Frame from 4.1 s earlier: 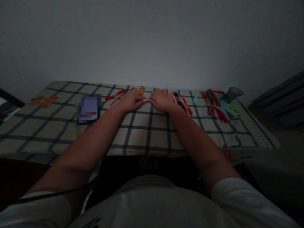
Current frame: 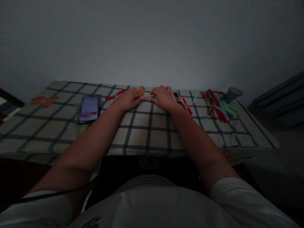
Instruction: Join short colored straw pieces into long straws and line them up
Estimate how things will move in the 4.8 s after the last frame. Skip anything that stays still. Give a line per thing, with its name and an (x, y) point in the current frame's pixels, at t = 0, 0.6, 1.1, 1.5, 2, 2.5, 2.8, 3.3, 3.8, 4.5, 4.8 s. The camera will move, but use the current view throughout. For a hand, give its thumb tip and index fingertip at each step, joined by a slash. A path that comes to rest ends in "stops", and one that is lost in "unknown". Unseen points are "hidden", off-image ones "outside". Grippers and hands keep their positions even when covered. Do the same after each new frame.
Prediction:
left hand: (144, 99)/(144, 100) (145, 99)/(145, 98) (145, 99)/(145, 99) (145, 98)/(145, 97) (144, 98)/(145, 98) (145, 99)/(144, 99) (145, 98)/(144, 97) (147, 99)/(145, 100) (145, 98)/(145, 98) (150, 102)/(147, 106) (151, 114)/(148, 108)
right hand: (149, 97)/(150, 96) (149, 97)/(150, 100) (150, 96)/(151, 97) (149, 97)/(150, 99) (149, 96)/(151, 97) (149, 99)/(151, 101) (148, 99)/(151, 101) (148, 97)/(151, 100) (148, 98)/(150, 102) (146, 87)/(148, 96) (151, 84)/(153, 94)

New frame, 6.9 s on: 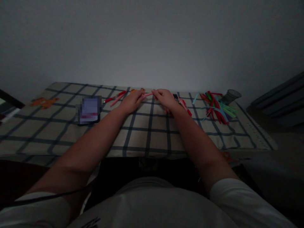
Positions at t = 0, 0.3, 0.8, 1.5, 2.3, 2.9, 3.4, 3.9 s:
pink straw piece: (150, 94) (150, 96) (151, 99) (152, 102) stops
left hand: (145, 97)/(146, 96) (144, 97)/(146, 98) (146, 99)/(145, 102) (146, 101)/(146, 104) (147, 102)/(146, 104) (146, 103)/(144, 103) (146, 104)/(144, 105) (146, 104)/(142, 108)
right hand: (150, 89)/(154, 99) (151, 94)/(154, 101) (151, 98)/(152, 101) (149, 101)/(151, 103) stops

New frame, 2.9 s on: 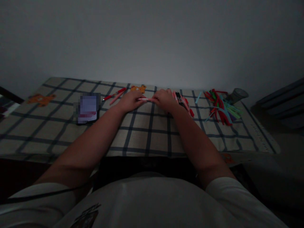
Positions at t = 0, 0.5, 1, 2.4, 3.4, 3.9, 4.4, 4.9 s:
pink straw piece: (153, 100) (153, 100) (154, 100) (155, 100) (157, 96) (159, 94) (159, 95) (156, 97)
left hand: (146, 101)/(145, 101) (146, 102)/(144, 103) (147, 102)/(142, 105) (146, 102)/(143, 105) (143, 98)/(144, 97) (140, 97)/(141, 97) (141, 97)/(143, 97) (143, 99)/(146, 98)
right hand: (150, 100)/(152, 101) (150, 100)/(151, 99) (151, 100)/(152, 100) (152, 100)/(152, 100) (155, 96)/(154, 96) (156, 93)/(156, 95) (155, 95)/(155, 96) (152, 96)/(152, 97)

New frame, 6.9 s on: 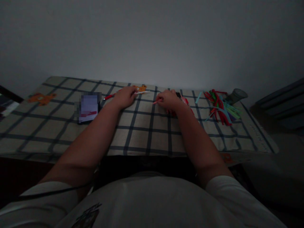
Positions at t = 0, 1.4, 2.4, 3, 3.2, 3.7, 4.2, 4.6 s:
thin white straw piece: hidden (146, 93) (149, 99) stops
right hand: (158, 101)/(156, 103) (157, 95)/(154, 95) (159, 98)/(157, 100) (159, 99)/(157, 100) (157, 99)/(155, 101) stops

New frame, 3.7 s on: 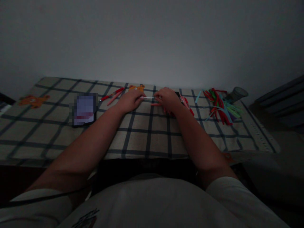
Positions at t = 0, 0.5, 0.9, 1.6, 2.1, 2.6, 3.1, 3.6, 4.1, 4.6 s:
pink straw piece: (159, 104) (159, 104) (159, 104) (159, 104) (159, 104) (158, 105) (160, 98) stops
right hand: (156, 98)/(153, 97) (156, 97)/(152, 98) (156, 98)/(152, 99) (154, 99)/(150, 99) (153, 100)/(150, 96) (152, 104)/(155, 105) (155, 96)/(157, 98) stops

